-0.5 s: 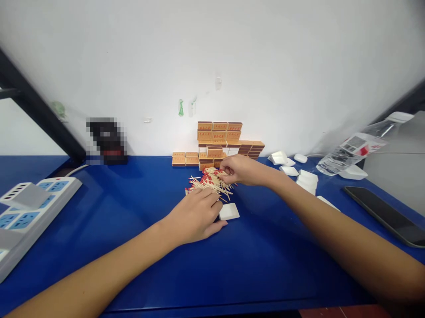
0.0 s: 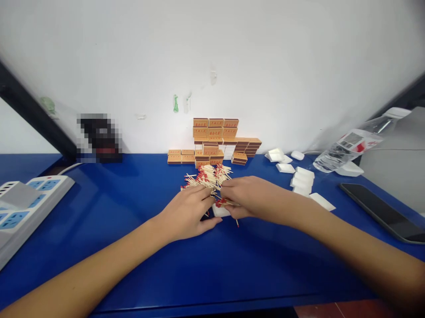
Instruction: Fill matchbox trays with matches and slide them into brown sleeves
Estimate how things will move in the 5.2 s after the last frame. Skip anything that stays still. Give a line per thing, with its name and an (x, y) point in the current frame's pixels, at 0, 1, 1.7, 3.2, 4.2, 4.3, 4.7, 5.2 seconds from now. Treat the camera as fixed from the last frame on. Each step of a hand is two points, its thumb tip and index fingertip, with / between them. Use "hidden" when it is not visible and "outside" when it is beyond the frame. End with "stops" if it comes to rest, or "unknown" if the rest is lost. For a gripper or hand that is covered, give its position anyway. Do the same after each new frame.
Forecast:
bunch of red-tipped matches: (222, 204) (219, 210) (220, 209) (221, 211) (221, 217) stops
left hand: (220, 218)/(217, 206) (221, 217)/(214, 209) (220, 217)/(215, 208) (220, 218)/(213, 210) (221, 223)/(215, 214) stops
right hand: (231, 209)/(234, 207) (224, 208)/(227, 214) (225, 203)/(228, 209) (229, 207)/(228, 209) (224, 215)/(228, 219) (224, 217)/(228, 222) (225, 213)/(227, 216) (225, 217)/(225, 220)

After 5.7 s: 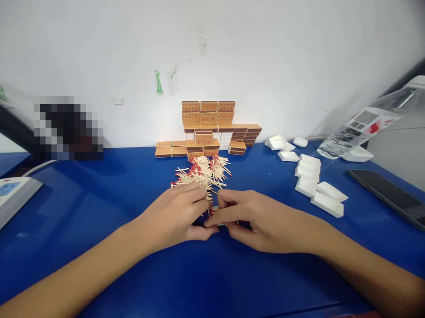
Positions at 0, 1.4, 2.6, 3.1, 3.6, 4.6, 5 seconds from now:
few red-tipped matches: hidden hidden (215, 169) (233, 176) (217, 212) stops
right hand: (229, 223)/(213, 236) (245, 210)/(237, 214) (216, 174)/(224, 179) (237, 180)/(245, 182) (222, 217)/(226, 216) (225, 212)/(231, 216) (224, 210)/(234, 214)

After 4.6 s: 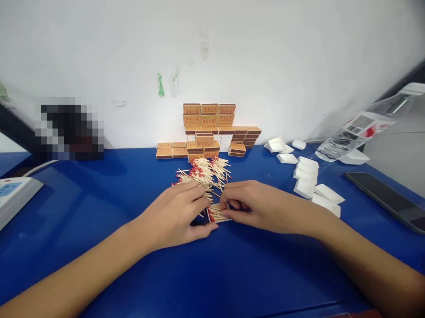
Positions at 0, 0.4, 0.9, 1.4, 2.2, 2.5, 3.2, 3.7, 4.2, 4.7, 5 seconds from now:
few red-tipped matches: (218, 211) (220, 209) (223, 204) (216, 210) hidden hidden hidden hidden hidden hidden hidden
red-tipped match: hidden hidden hidden hidden (232, 197) (240, 203) (228, 194) hidden hidden hidden hidden
red-tipped match: hidden hidden hidden hidden hidden hidden hidden (236, 188) (226, 199) hidden hidden
right hand: (227, 212)/(232, 216) (225, 210)/(235, 214) (233, 203)/(242, 207) (223, 208)/(228, 213) (234, 198)/(244, 202) (240, 200)/(233, 202) (233, 199)/(237, 202) (235, 176)/(241, 181) (231, 196)/(235, 201) (227, 181)/(234, 190) (232, 182)/(225, 183)

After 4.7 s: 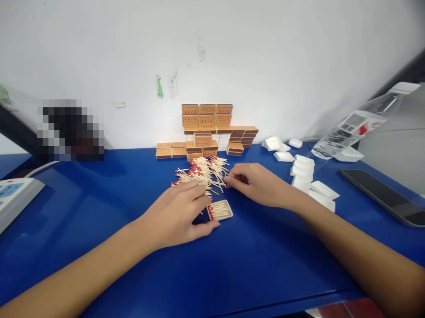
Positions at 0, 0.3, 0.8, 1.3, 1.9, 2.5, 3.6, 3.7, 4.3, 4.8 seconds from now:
red-tipped match: hidden (222, 182) (223, 185) (236, 188) (221, 206) hidden hidden hidden hidden hidden
pair of red-tipped matches: hidden hidden hidden hidden hidden (221, 184) (226, 184) (224, 195) (225, 206) hidden
right hand: (225, 178)/(232, 188) (230, 180)/(223, 181) (230, 189)/(234, 191) (242, 187)/(245, 185) (227, 207)/(233, 211) (231, 187)/(233, 191) (236, 183)/(242, 188) (231, 192)/(238, 197) (233, 189)/(238, 193) (229, 202)/(230, 206)

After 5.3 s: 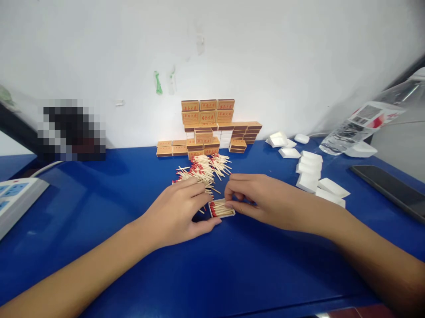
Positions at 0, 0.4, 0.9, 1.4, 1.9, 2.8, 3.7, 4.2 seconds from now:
few red-tipped matches: hidden hidden hidden (219, 173) (227, 178) (241, 178) (234, 193) (232, 189)
right hand: (229, 203)/(233, 207) (228, 203)/(231, 208) (230, 191)/(230, 195) (220, 173)/(229, 174) (234, 181)/(239, 185) (245, 179)/(251, 182) (234, 177)/(236, 182) (238, 192)/(245, 195)

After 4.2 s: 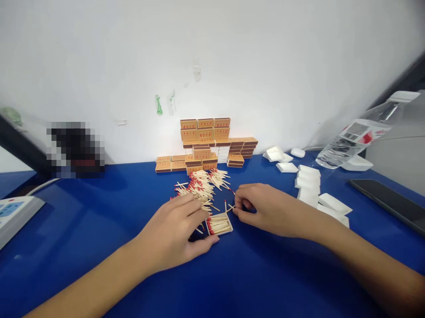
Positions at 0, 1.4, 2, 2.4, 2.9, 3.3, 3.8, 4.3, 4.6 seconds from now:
brown matchbox sleeve: (236, 158) (236, 158) (236, 158) (236, 158) (236, 158) (236, 158) (236, 158) (243, 156) (214, 193)
few red-tipped matches: (232, 207) hidden (228, 212) (220, 219) hidden hidden hidden hidden hidden
left hand: (217, 234)/(210, 222) (219, 237)/(207, 225) (217, 236)/(206, 224) (217, 236)/(208, 224) (218, 236)/(208, 224) (217, 236)/(209, 224) (217, 235)/(210, 223) (218, 224)/(211, 192) (211, 211)/(205, 179)
right hand: (238, 210)/(245, 214) (231, 229)/(231, 237) (237, 210)/(239, 210) (231, 215)/(234, 219) (226, 218)/(225, 222) (221, 227)/(222, 231) (233, 193)/(233, 196) (244, 153)/(256, 164) (223, 196)/(235, 200)

